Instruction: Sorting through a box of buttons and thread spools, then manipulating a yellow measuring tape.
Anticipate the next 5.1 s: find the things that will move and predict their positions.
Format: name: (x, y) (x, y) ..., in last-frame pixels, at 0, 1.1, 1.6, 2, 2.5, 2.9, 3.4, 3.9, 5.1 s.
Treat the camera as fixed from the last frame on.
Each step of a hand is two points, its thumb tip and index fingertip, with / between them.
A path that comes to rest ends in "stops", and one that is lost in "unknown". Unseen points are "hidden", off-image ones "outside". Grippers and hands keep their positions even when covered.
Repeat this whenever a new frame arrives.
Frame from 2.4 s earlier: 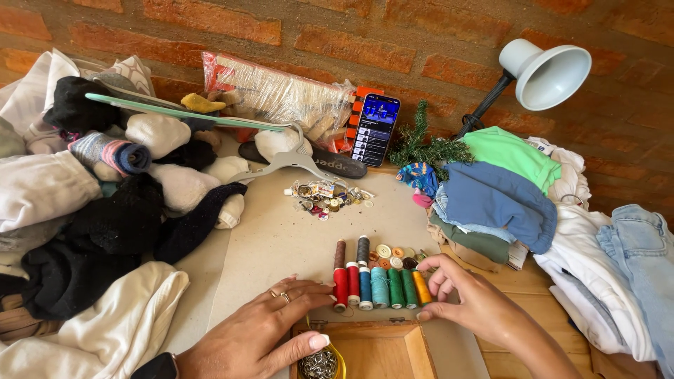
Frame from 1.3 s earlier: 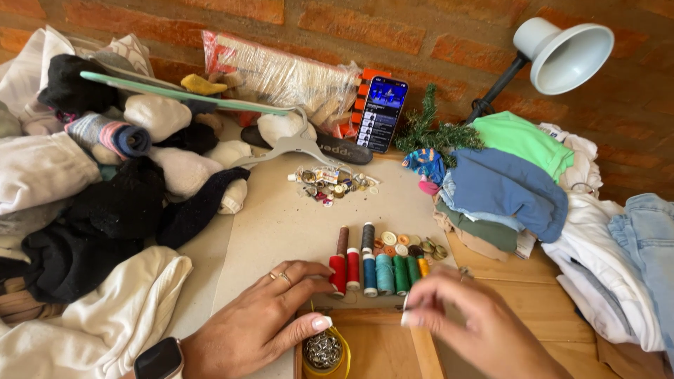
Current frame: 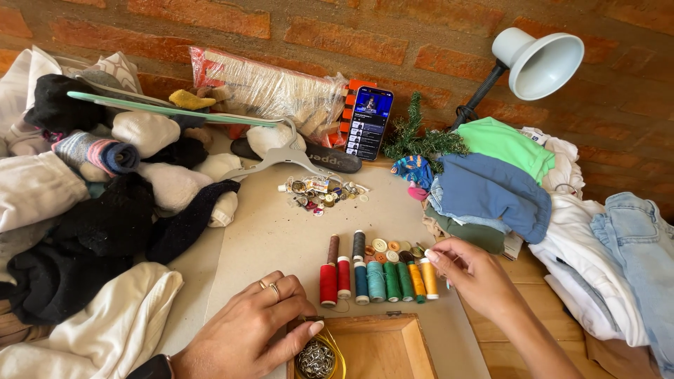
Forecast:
thin brown spool: hidden hidden hidden hidden hidden hidden (367, 362) (458, 269) (449, 294)
right hand: (432, 256)/(428, 258) outside (409, 361)/(407, 365) (436, 268)/(436, 277) (409, 364)/(413, 366) outside (413, 316)/(390, 324) (467, 227)/(454, 241) outside

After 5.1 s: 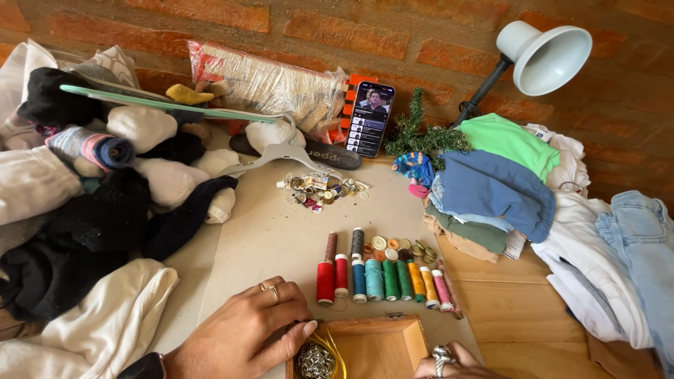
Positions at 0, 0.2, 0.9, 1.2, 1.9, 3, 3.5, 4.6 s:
white thread spool: hidden hidden (455, 284) (445, 282) (433, 288) hidden (432, 288) (432, 288)
silver metal chain cluster: (315, 361) (315, 361) (315, 361) (315, 361) (315, 361) (315, 361) (315, 361) (338, 350)
left hand: (313, 327)/(308, 327) (312, 328)/(307, 327) (307, 329)/(302, 328) (306, 329)/(306, 328) (307, 328)/(301, 330) (308, 324)/(299, 327) (298, 304)/(287, 314) (285, 278)/(275, 301)

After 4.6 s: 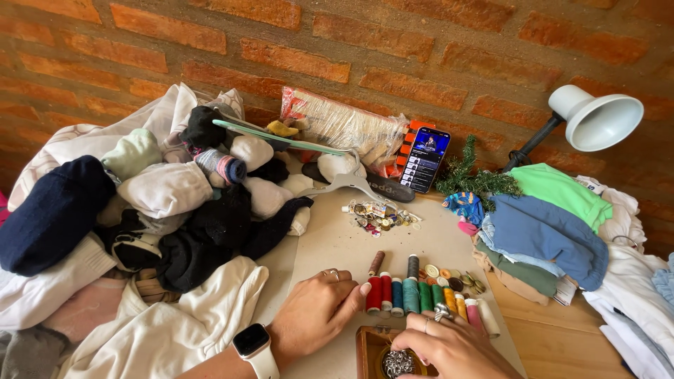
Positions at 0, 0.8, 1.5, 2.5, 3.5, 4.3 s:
silver metal chain cluster: (397, 363) (341, 251) (341, 253) (341, 253) (341, 253) hidden
yellow ribbon tape: (383, 364) (392, 324) hidden (438, 324) (365, 234) (407, 244)
left hand: (365, 288)/(350, 307) (344, 297)/(329, 311) (349, 297)/(329, 310) (434, 357)/(438, 346) (349, 179)/(338, 167) (427, 235)/(415, 232)
right hand: outside/(400, 356) (333, 265)/(344, 242) outside (457, 354)/(441, 300) (404, 236)/(388, 236) (447, 218)/(431, 221)

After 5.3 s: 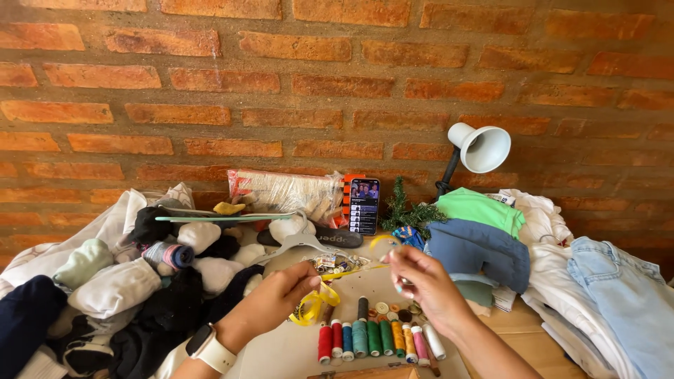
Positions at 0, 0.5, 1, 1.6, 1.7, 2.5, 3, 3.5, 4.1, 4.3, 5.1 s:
yellow ribbon tape: (326, 297) (361, 313) (350, 304) (345, 310) (361, 326) (382, 327) (344, 304) (322, 301) (341, 303) (328, 315) (333, 305)
left hand: (319, 278)/(314, 291) (354, 341)/(349, 303) (371, 333)/(370, 298) (364, 324)/(377, 316) (360, 322)/(373, 314) (370, 317)/(373, 308) (298, 284)/(295, 288) (387, 344)/(380, 319) (312, 294)/(303, 304) (281, 300)/(272, 300) (319, 291)/(306, 304)
right hand: (393, 259)/(384, 267) (396, 316)/(390, 325) (397, 311)/(386, 325) (385, 331)/(375, 317) (377, 341)/(375, 318) (384, 339)/(387, 325) (404, 319)/(392, 301) (392, 336)/(376, 324) (399, 325)/(390, 305) stops

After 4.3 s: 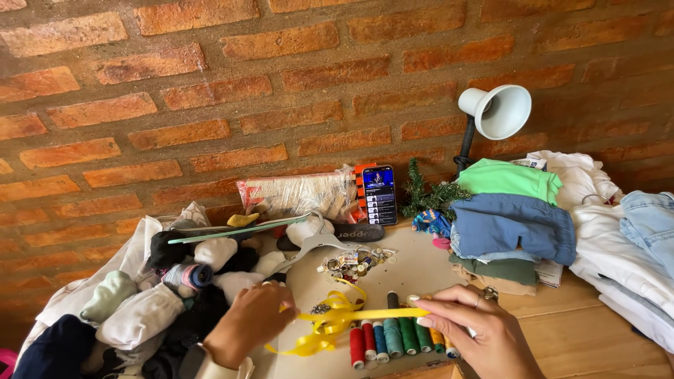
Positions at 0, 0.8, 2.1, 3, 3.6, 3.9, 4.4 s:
yellow ribbon tape: (353, 317) (354, 306) (381, 334) (351, 321) (357, 313) (352, 321) (400, 321)
left hand: (303, 306)/(296, 306) (337, 294)/(327, 309) (377, 314)/(383, 341) (335, 288)/(332, 281) (343, 301)/(330, 317) (318, 311)/(317, 299) (393, 318)/(391, 324)
right hand: (429, 321)/(414, 301) (426, 322)/(416, 301) (422, 327)/(416, 305) (423, 327)/(418, 305) (423, 328)/(416, 303) (423, 327)/(417, 305) (416, 334)/(411, 312)

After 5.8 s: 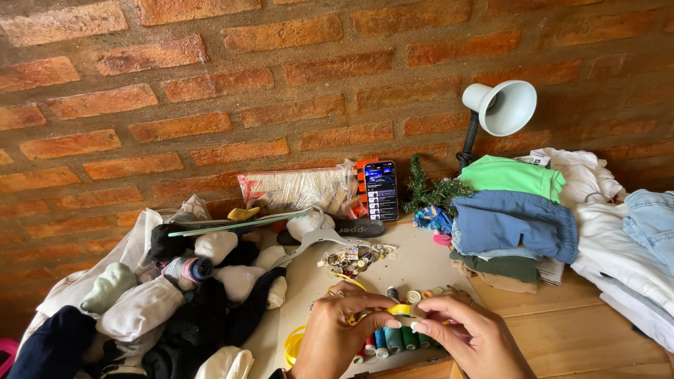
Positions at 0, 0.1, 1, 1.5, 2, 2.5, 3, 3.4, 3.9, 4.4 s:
yellow ribbon tape: (398, 311) (398, 309) (404, 324) (402, 321) (403, 315) (402, 314) (407, 327) (407, 323) (405, 306) (413, 319)
left hand: (398, 321)/(397, 304) (398, 321)/(396, 304) (403, 327)/(397, 312) (406, 329)/(398, 311) (403, 326)/(395, 314) (397, 322)/(392, 308) (409, 332)/(410, 313) (404, 326)/(404, 312) (397, 318)/(396, 302) (393, 315)/(396, 303)

